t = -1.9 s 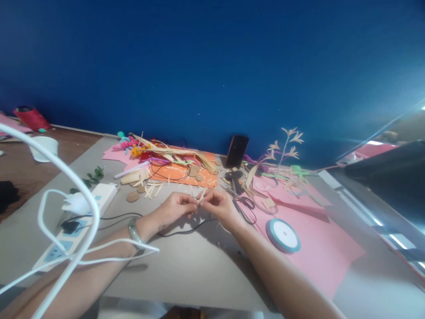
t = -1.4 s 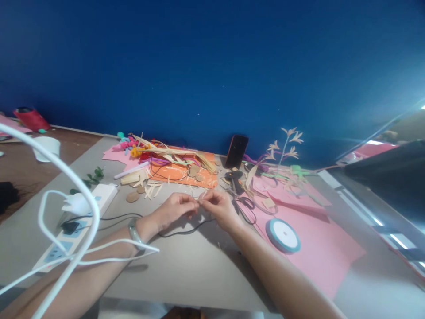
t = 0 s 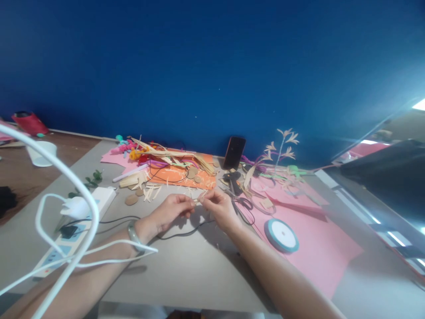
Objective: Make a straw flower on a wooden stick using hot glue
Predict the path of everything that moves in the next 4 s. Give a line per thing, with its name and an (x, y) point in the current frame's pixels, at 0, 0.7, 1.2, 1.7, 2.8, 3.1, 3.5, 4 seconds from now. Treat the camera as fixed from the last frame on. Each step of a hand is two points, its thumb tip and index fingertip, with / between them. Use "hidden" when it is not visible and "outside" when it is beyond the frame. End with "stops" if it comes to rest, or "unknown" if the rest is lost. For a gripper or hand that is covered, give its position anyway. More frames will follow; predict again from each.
right hand: (200, 198)/(206, 203) (198, 205)/(196, 201) (200, 205)/(196, 208) (199, 205)/(200, 209) (201, 204)/(195, 191) (202, 208)/(195, 189) (203, 211)/(194, 189) (203, 211)/(193, 192)

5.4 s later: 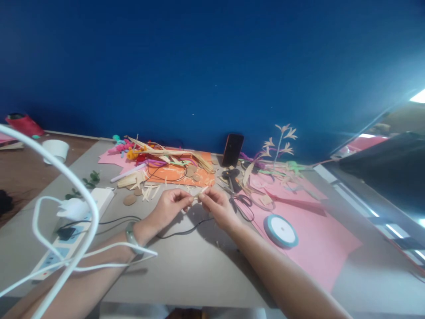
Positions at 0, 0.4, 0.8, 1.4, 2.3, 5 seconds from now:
straw flower on a thin stick: (198, 197) (198, 197) (198, 196) (198, 198) (197, 195) (206, 210)
black hot glue gun: (231, 176) (231, 176) (231, 176) (231, 176) (231, 176) (274, 150)
left hand: (194, 198)/(191, 203) (195, 201)/(192, 204) (194, 199)/(191, 204) (196, 203)/(193, 208) (194, 199)/(192, 201) (204, 213)/(203, 214)
right hand: (200, 194)/(202, 201) (200, 195)/(204, 203) (201, 194)/(205, 201) (199, 198)/(201, 199) (199, 195)/(205, 191) (259, 155)/(265, 154)

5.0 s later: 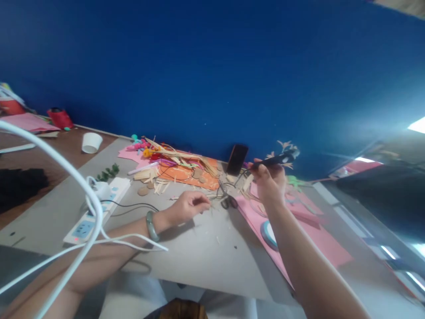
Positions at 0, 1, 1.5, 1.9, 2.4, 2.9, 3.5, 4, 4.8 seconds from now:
straw flower on a thin stick: (212, 205) (193, 180) (193, 183) (192, 180) (193, 180) (202, 185) (203, 189) stops
black hot glue gun: (274, 161) (341, 89) (235, 203) (240, 195) (246, 184) (229, 197) (225, 201) stops
black-handled scissors: (226, 201) (226, 201) (226, 201) (233, 198) (238, 196) stops
left hand: (211, 207)/(209, 208) (193, 186)/(190, 188) (194, 187)/(190, 190) (193, 185)/(189, 187) (193, 185)/(190, 187) (199, 191)/(196, 193) stops
right hand: (261, 164)/(266, 163) (285, 121)/(287, 117) (238, 216)/(237, 210) unknown

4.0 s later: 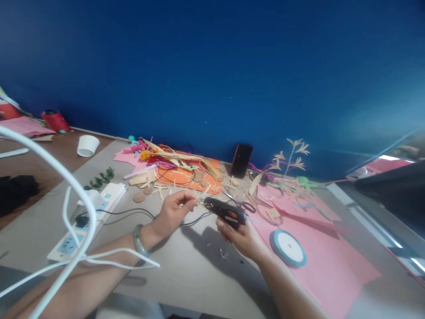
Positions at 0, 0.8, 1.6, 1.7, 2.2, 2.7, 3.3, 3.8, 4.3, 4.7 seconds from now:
straw flower on a thin stick: (203, 197) (202, 197) (202, 197) (202, 196) (202, 197) (202, 196) (201, 195) (200, 193) (200, 194) (197, 190)
black hot glue gun: (225, 211) (224, 211) (223, 211) (226, 210) (222, 213) (225, 210) (222, 212) (225, 218) (217, 220) (264, 195)
right hand: (216, 219)/(224, 231) (215, 218)/(224, 231) (214, 218)/(224, 232) (215, 216)/(224, 231) (214, 218)/(220, 229) (215, 216)/(222, 228) (213, 218)/(219, 228) (219, 220)/(221, 219) (213, 223)/(215, 221) (254, 203)/(261, 198)

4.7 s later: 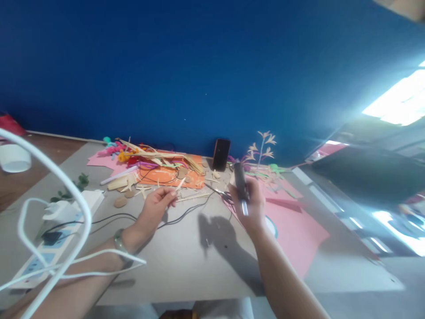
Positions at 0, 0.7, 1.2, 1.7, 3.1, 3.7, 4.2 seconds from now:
straw flower on a thin stick: (180, 186) (180, 187) (184, 191) (186, 197) (189, 199) (190, 201) (187, 197)
black hot glue gun: (240, 183) (228, 198) (224, 203) stops
left hand: (177, 192)/(175, 195) (178, 194)/(176, 196) (181, 197)/(180, 199) (183, 200)/(183, 204) (186, 203)/(185, 207) (188, 206)/(186, 211) (183, 202)/(183, 205)
right hand: (232, 192)/(238, 187) (232, 205)/(233, 195) (188, 208)/(188, 205) (185, 202)/(188, 201) (189, 203)/(189, 203) (190, 202)/(193, 204) (193, 202)/(193, 196)

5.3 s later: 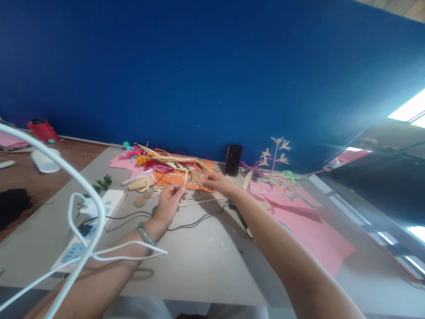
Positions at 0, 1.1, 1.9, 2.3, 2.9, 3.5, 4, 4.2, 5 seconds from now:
straw flower on a thin stick: (185, 183) (218, 224) (224, 251) (222, 244) (188, 183) (181, 173) (181, 175) (181, 176) (197, 189)
thin wire stem: hidden (191, 199) (193, 198) (202, 161) (210, 188) (188, 211) (188, 213) (188, 213) (183, 258)
left hand: (185, 187)/(185, 191) (210, 228)/(211, 231) (209, 252)/(214, 255) (212, 247)/(213, 249) (189, 188)/(187, 190) (182, 182)/(181, 184) (181, 183)/(180, 184) (181, 183)/(180, 184) (198, 196)/(196, 202)
right hand: (199, 181)/(203, 186) (214, 184)/(213, 186) (204, 197)/(202, 201) (206, 185)/(209, 188) (212, 197)/(213, 200) (191, 220)/(193, 227) (191, 220)/(193, 228) (191, 221)/(193, 229) (205, 204)/(204, 204)

